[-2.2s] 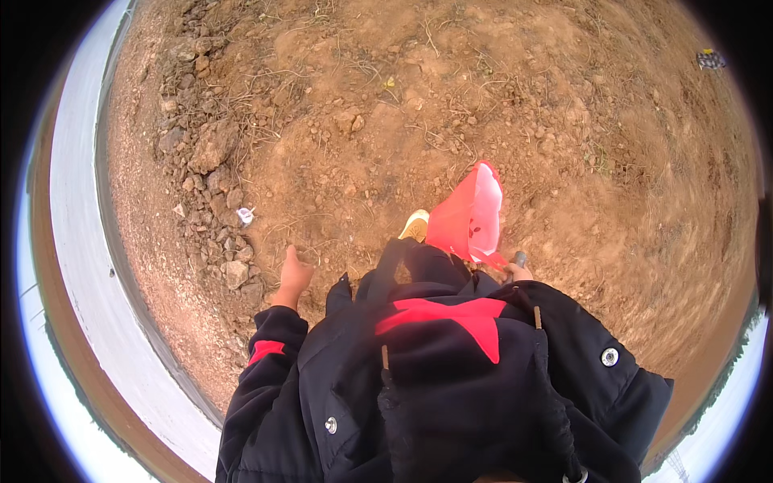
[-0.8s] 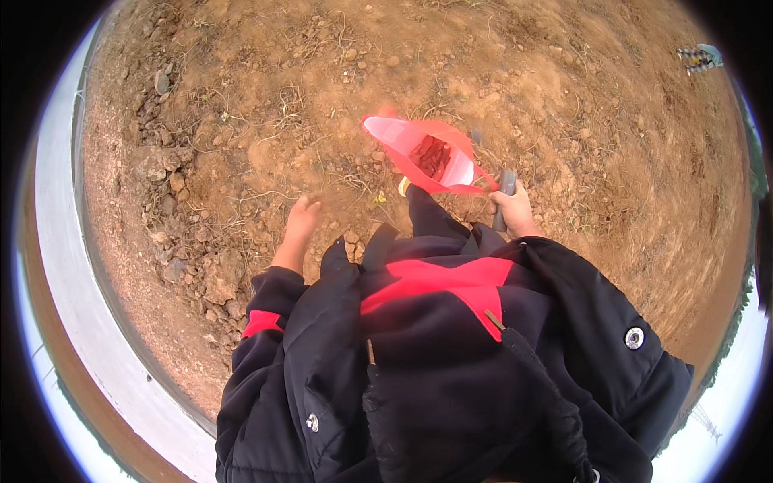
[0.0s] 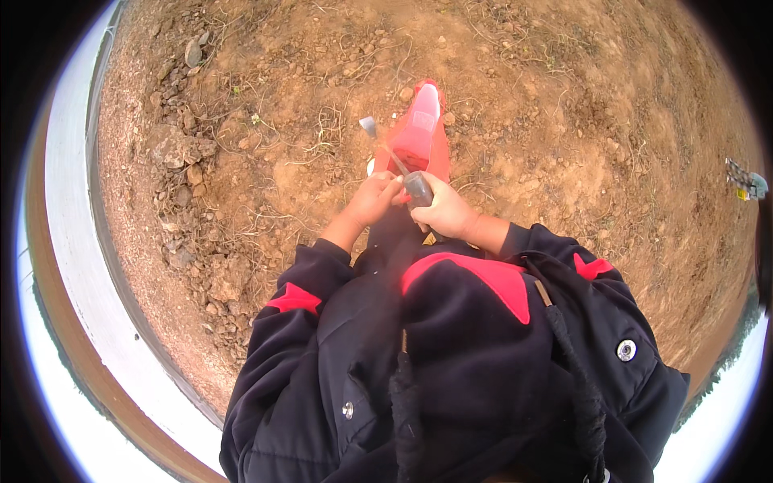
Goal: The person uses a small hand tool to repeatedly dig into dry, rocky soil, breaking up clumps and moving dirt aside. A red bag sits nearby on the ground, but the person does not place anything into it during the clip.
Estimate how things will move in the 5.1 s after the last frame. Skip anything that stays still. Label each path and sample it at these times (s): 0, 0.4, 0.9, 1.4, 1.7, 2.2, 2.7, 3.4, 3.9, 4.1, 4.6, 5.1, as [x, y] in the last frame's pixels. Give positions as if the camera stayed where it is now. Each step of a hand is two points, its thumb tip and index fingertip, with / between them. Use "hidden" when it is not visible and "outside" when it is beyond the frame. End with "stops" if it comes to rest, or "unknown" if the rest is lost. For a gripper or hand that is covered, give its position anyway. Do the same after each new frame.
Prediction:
red tote bag: [417, 135] [373, 107] [324, 125] [325, 137] [320, 143] stops
small hand hoe with gray handle: [405, 171] [427, 132] [488, 147] [479, 149] [483, 131] [475, 115] [466, 142] [471, 167] [470, 166] [473, 153] [505, 128] [484, 165]
left hand: [401, 178]/[404, 190] [314, 137]/[324, 147] [303, 155]/[303, 156] [356, 148]/[334, 144] [343, 135]/[318, 141] [401, 134]/[390, 124] [437, 136]/[432, 123] [436, 155]/[433, 139] [447, 163]/[446, 146] [448, 170]/[446, 153] [434, 166]/[429, 150] [457, 165]/[455, 149]
right hand: [414, 209]/[403, 184] [439, 162]/[432, 145] [499, 159]/[495, 149] [484, 154]/[483, 153] [488, 133]/[487, 130] [482, 122]/[485, 123] [470, 148]/[473, 148] [475, 178]/[476, 170] [469, 179]/[471, 176] [471, 157]/[472, 158] [501, 134]/[501, 135] [490, 171]/[491, 169]

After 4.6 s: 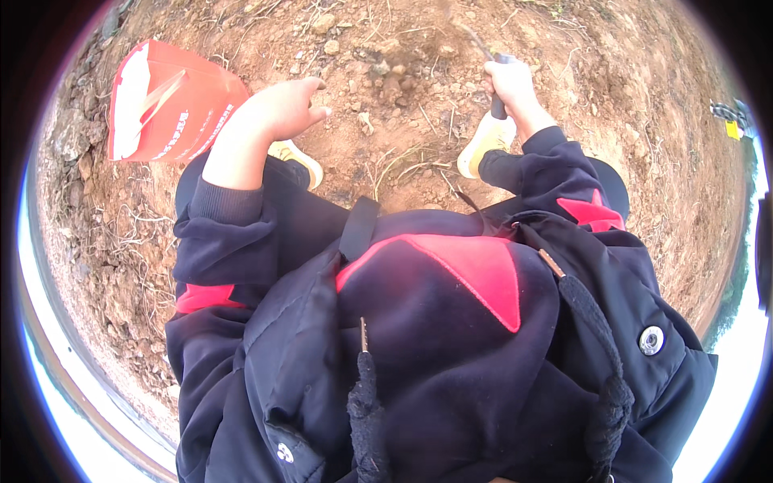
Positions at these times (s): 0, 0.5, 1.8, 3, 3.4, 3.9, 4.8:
small hand hoe with gray handle: [490, 57] [447, 122] [440, 110] [397, 107] [375, 108] [398, 129] [412, 95]
left hand: [324, 111]/[322, 83] [370, 101]/[370, 68] [370, 68]/[375, 42] [323, 56]/[325, 32] [317, 90]/[319, 66] [346, 110]/[342, 87] [318, 60]/[316, 39]
right hand: [483, 67]/[482, 69] [458, 132]/[460, 130] [436, 119]/[438, 115] [390, 120]/[391, 124] [371, 120]/[375, 120] [397, 150]/[402, 153] [415, 101]/[416, 99]

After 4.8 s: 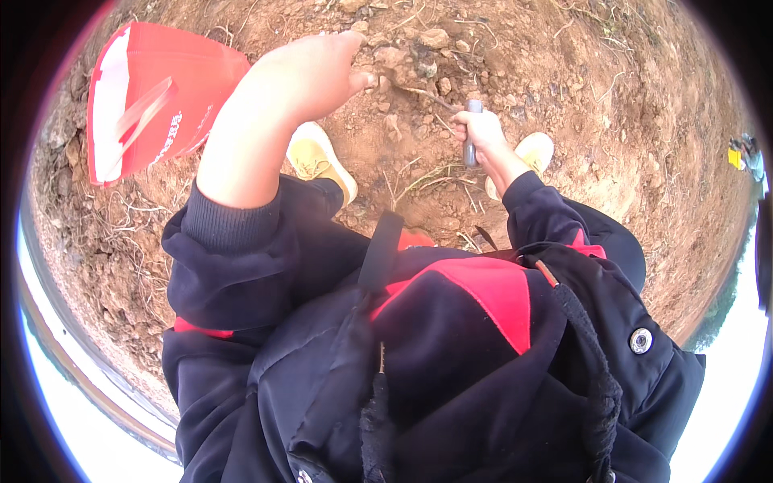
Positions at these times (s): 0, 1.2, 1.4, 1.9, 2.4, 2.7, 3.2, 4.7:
small hand hoe with gray handle: [452, 106] [438, 84] [435, 84] [459, 109] [468, 61] [460, 106] [403, 99] [412, 119]
left hand: [360, 74]/[356, 39] [352, 74]/[350, 35] [344, 76]/[346, 40] [360, 73]/[358, 42] [371, 66]/[371, 25] [350, 60]/[346, 15] [334, 60]/[329, 19] [362, 58]/[346, 27]
right hand: [454, 114]/[454, 111] [448, 95]/[453, 98] [441, 93]/[444, 92] [469, 131]/[461, 112] [468, 80]/[468, 60] [470, 120]/[464, 110] [404, 114]/[409, 114] [411, 134]/[416, 127]

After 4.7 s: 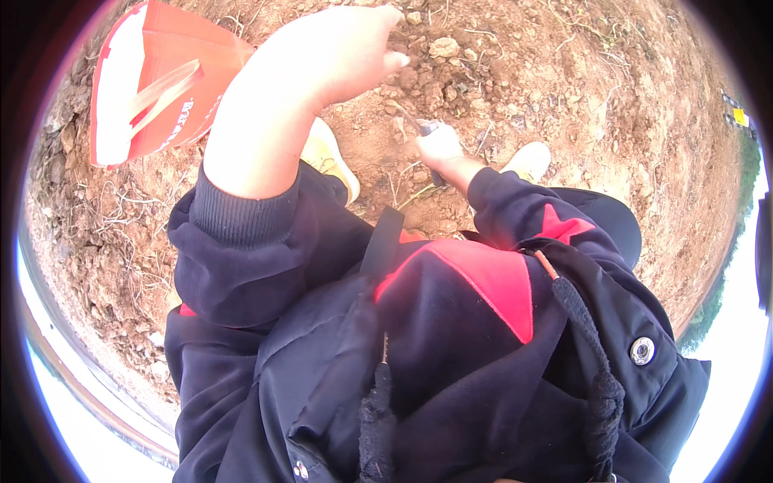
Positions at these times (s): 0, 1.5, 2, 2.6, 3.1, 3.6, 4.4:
small hand hoe with gray handle: [418, 123] [450, 89] [470, 140] [479, 154] [475, 161] [427, 132] [473, 106]
left hand: [400, 62]/[383, 30] [414, 62]/[400, 28] [408, 63]/[391, 27] [420, 70]/[408, 35] [420, 70]/[408, 38] [408, 70]/[400, 37] [414, 57]/[397, 35]
right hand: [417, 137]/[421, 130] [448, 101]/[449, 82] [472, 150]/[477, 157] [483, 160]/[476, 149] [474, 167]/[470, 162] [429, 146]/[428, 145] [477, 113]/[479, 110]

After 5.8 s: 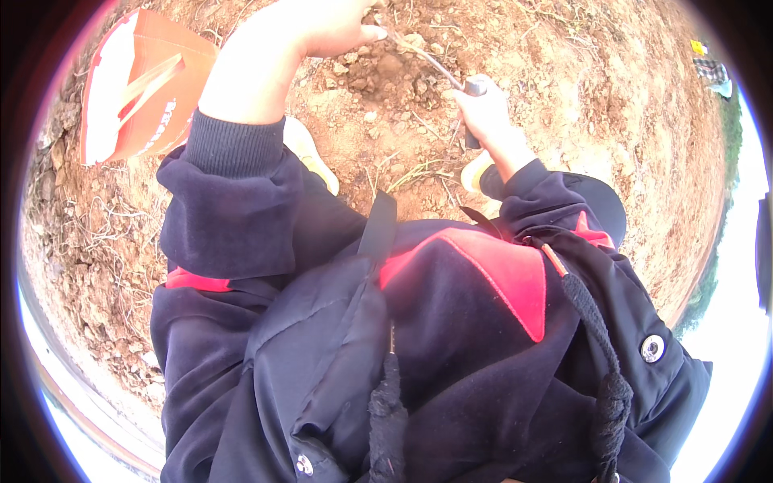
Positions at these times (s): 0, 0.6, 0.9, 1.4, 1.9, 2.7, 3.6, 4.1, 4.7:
small hand hoe with gray handle: [449, 76] [448, 123] [417, 115] [419, 143] [454, 92] [464, 122] [432, 155] [435, 123] [454, 124]
left hand: [378, 36]/[370, 12] [374, 49]/[376, 19] [376, 54]/[379, 22] [384, 50]/[372, 28] [377, 41]/[367, 12] [371, 53]/[361, 26] [384, 70]/[388, 40] [411, 68]/[419, 30] [363, 91]/[367, 49]
right hand: [454, 95]/[459, 91] [457, 130]/[455, 130] [422, 125]/[420, 121] [420, 170]/[423, 156] [462, 97]/[463, 91] [472, 134]/[475, 129] [438, 167]/[431, 146] [438, 134]/[435, 118] [457, 143]/[455, 135]

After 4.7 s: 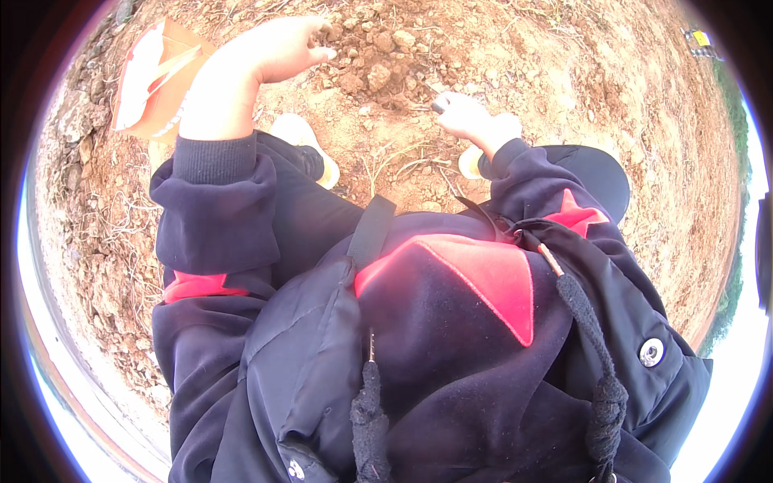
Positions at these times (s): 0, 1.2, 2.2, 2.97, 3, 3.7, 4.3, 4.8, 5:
small hand hoe with gray handle: [435, 100] [433, 113] [435, 120] [449, 109] [453, 105] [443, 104] [475, 110] [447, 100] [463, 108]
left hand: [328, 52]/[331, 25] [417, 32]/[424, 16] [395, 24]/[395, 16] [389, 18]/[387, 7] [389, 17]/[387, 5] [383, 12]/outside [384, 19]/[387, 5] [398, 35]/[405, 18] [395, 37]/[401, 21]
right hand: [440, 117]/[439, 111] [434, 121]/[429, 122] [455, 138]/[452, 133] [459, 126]/[462, 115] [461, 118]/[464, 108] [463, 122]/[455, 116] [488, 115]/[488, 117] [455, 107]/[457, 109] [477, 119]/[469, 110]

